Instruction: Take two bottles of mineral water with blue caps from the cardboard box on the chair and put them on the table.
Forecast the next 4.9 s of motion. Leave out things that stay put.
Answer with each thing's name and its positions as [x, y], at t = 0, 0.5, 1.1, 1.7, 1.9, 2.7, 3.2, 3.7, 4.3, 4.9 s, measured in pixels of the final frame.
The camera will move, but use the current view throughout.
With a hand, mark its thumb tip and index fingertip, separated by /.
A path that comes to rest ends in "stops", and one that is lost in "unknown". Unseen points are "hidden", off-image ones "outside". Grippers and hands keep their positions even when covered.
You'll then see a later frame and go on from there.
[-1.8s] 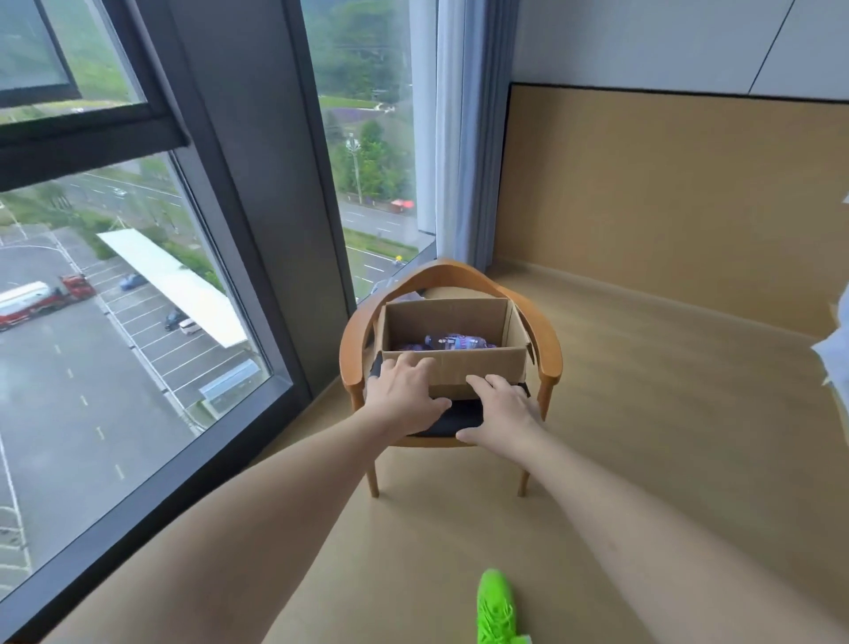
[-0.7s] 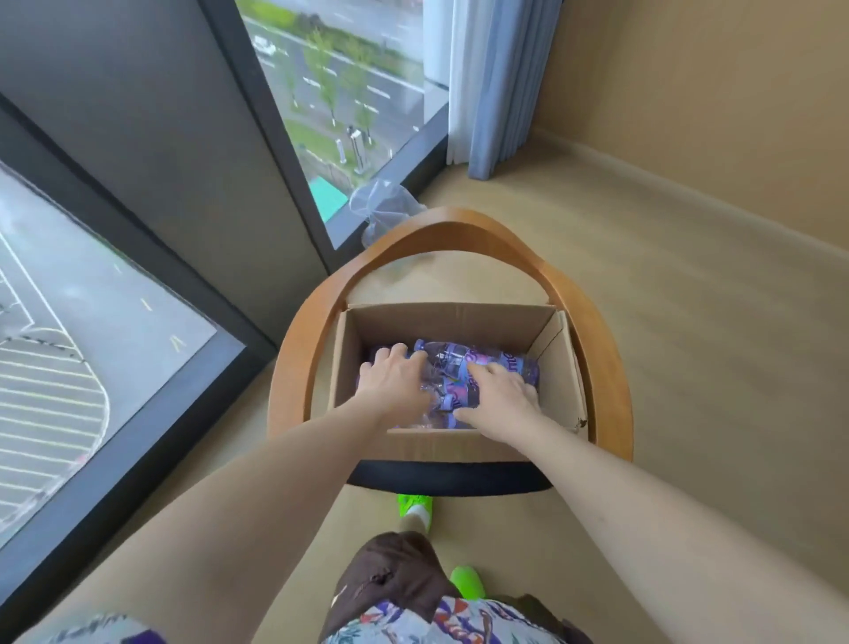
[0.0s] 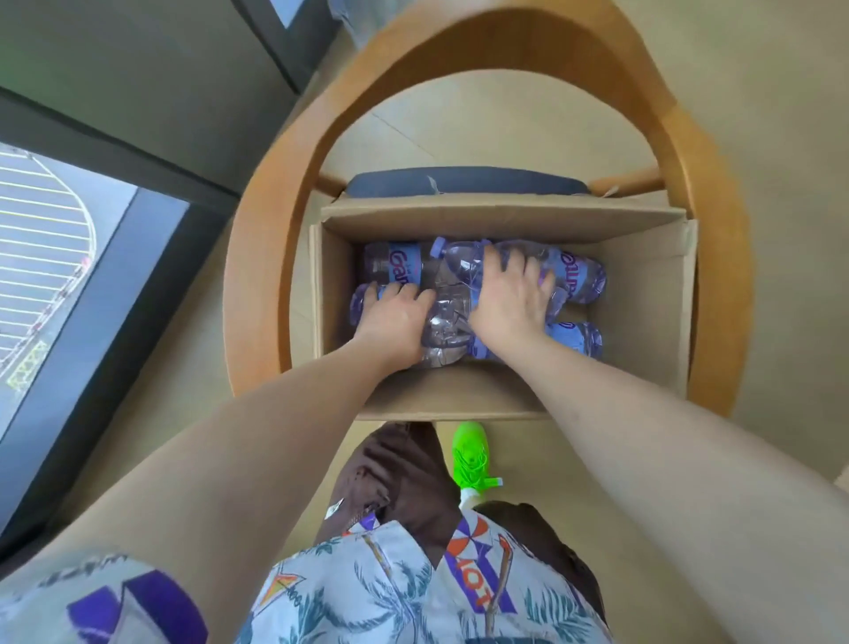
blue-capped water bottle: [415, 316] [417, 315] [420, 340] [420, 389] [325, 510] outside outside outside outside outside
blue-capped water bottle: [494, 271] [489, 277] [524, 310] [539, 279] [473, 340] outside outside outside outside outside
left hand: [424, 347]/[425, 299] [417, 342]/[428, 303] [428, 367]/[429, 315] [479, 398]/[413, 326] [412, 489]/[308, 443] outside outside outside outside outside
right hand: [480, 315]/[495, 251] [488, 310]/[500, 261] [499, 344]/[538, 294] [510, 346]/[549, 253] [423, 435]/[462, 297] outside outside outside outside outside

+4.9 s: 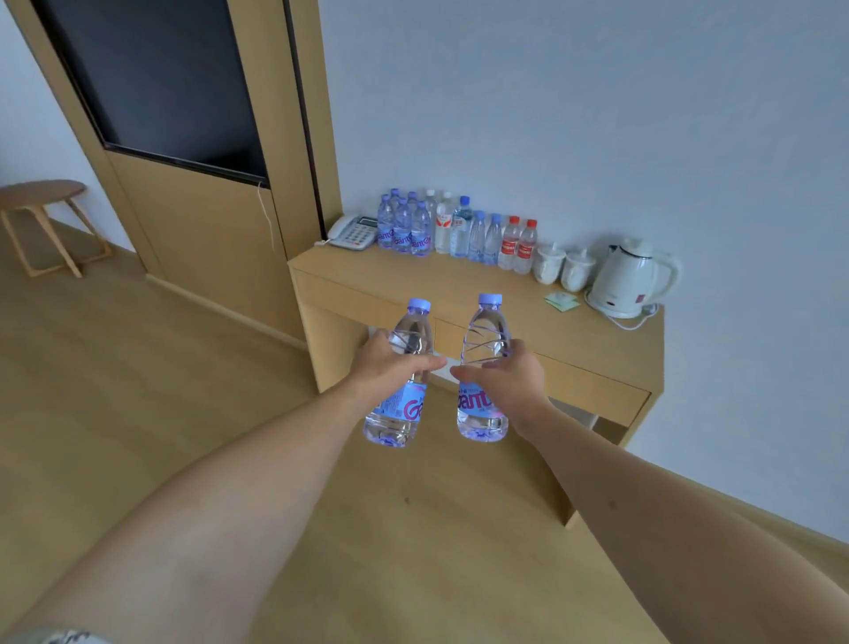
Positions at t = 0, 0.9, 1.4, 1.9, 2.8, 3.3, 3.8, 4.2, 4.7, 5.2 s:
blue-capped water bottle: [402, 374] [387, 234] [411, 224] [431, 224] [431, 215] [433, 218] [433, 216] [433, 216] [433, 216] hidden
blue-capped water bottle: [486, 369] [430, 244] [443, 235] [457, 235] [454, 232] [453, 230] [452, 226] [452, 226] [452, 226] hidden
left hand: [446, 357]/[414, 348] [408, 230]/[389, 226] [424, 233]/[423, 222] [438, 239]/[443, 224] [437, 220]/[439, 211] [435, 221]/[441, 216] [445, 210]/[453, 198] [474, 224]/[484, 211] [546, 265]/[568, 247] [678, 423]/[731, 408]
right hand: [452, 369]/[489, 356] [411, 246]/[434, 240] [427, 238]/[450, 232] [444, 234]/[470, 232] [444, 230]/[460, 231] [443, 227]/[460, 227] [450, 222]/[473, 211] [473, 237]/[503, 222] [535, 279]/[580, 267] [650, 441]/[741, 458]

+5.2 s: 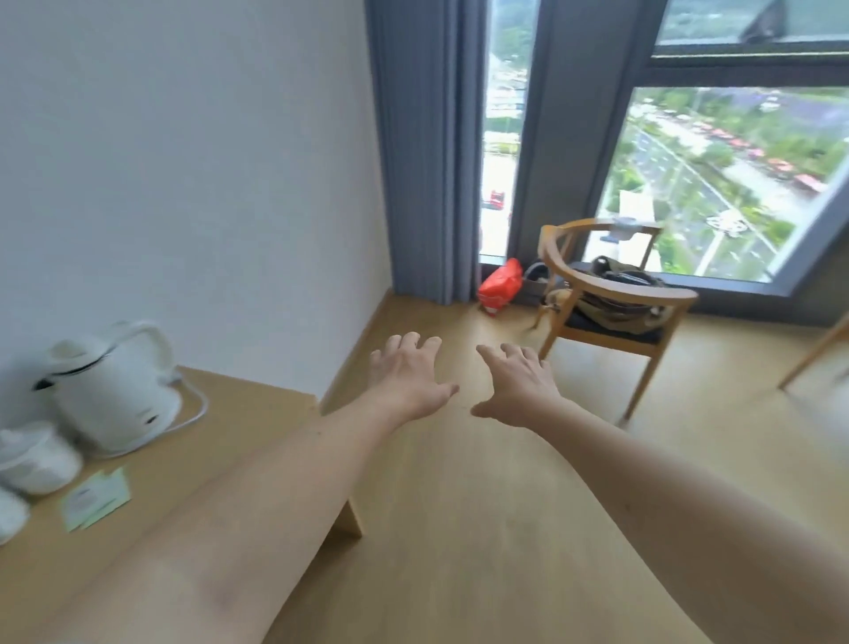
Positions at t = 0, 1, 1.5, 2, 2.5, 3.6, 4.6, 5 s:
left hand: [458, 381]/[434, 339] [799, 300]/[798, 273] outside outside outside outside outside outside
right hand: [468, 410]/[482, 349] [786, 324]/[843, 302] outside outside outside outside outside outside

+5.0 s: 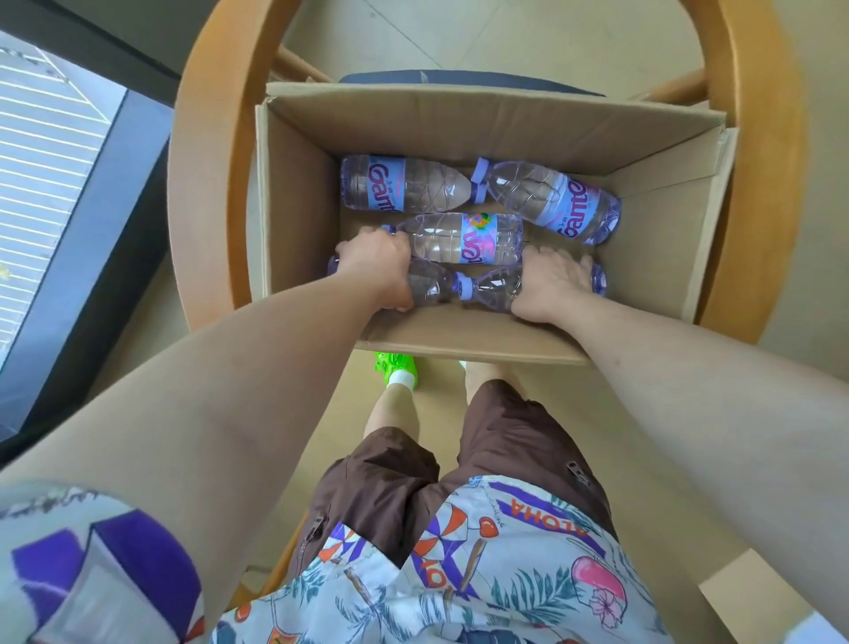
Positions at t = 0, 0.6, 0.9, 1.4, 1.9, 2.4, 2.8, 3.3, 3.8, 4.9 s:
blue-capped water bottle: [395, 279] [394, 276] [348, 234] hidden hidden outside outside outside outside outside
blue-capped water bottle: [528, 284] [511, 277] [487, 223] hidden hidden hidden outside outside outside outside
left hand: [400, 308]/[389, 254] [396, 315]/[388, 250] [374, 272]/[360, 170] unknown
right hand: [512, 300]/[529, 263] [514, 306]/[524, 255] [473, 286]/[498, 201] unknown

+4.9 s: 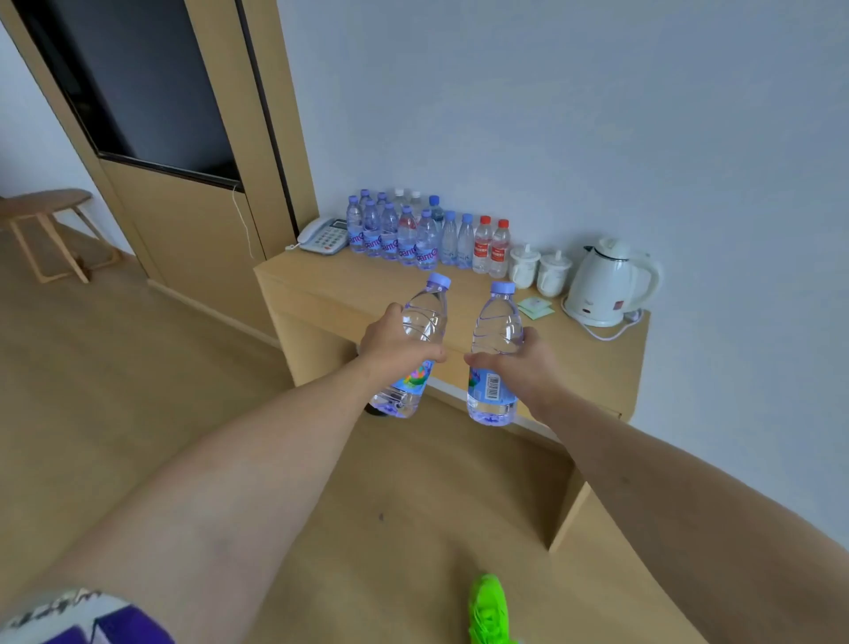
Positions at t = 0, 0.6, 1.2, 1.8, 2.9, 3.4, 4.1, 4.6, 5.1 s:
blue-capped water bottle: [413, 347] [444, 262] [429, 249] [439, 237] [440, 224] stops
blue-capped water bottle: [496, 355] [492, 265] [465, 258] [467, 254] [468, 242] stops
left hand: [449, 354]/[417, 328] [467, 250]/[439, 254] [448, 259]/[434, 244] [458, 245]/[449, 235] [451, 230]/[445, 219] [452, 228]/[446, 217] [450, 230]/[450, 224] stops
right hand: [464, 357]/[496, 339] [473, 265]/[490, 263] [449, 264]/[468, 253] [455, 263]/[470, 253] [460, 239]/[474, 234] [459, 233]/[478, 233] [463, 236]/[474, 227] stops

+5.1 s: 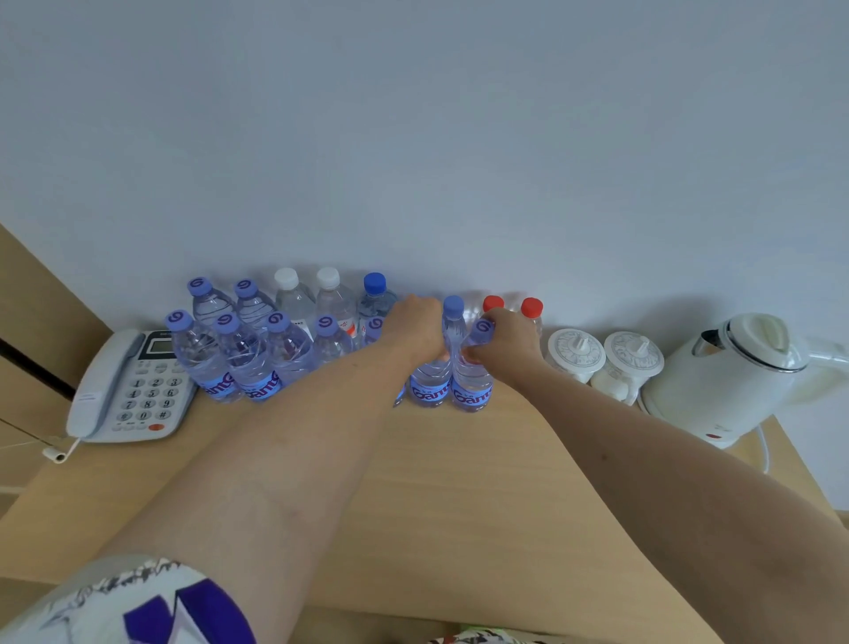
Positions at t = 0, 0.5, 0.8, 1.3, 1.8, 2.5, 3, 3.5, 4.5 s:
left hand: [442, 348]/[432, 331] [455, 334]/[449, 307] [492, 343]/[492, 308] [831, 485]/[820, 408] outside unknown
right hand: [469, 351]/[487, 338] [473, 359]/[499, 333] [517, 380]/[544, 338] [835, 518]/outside outside unknown

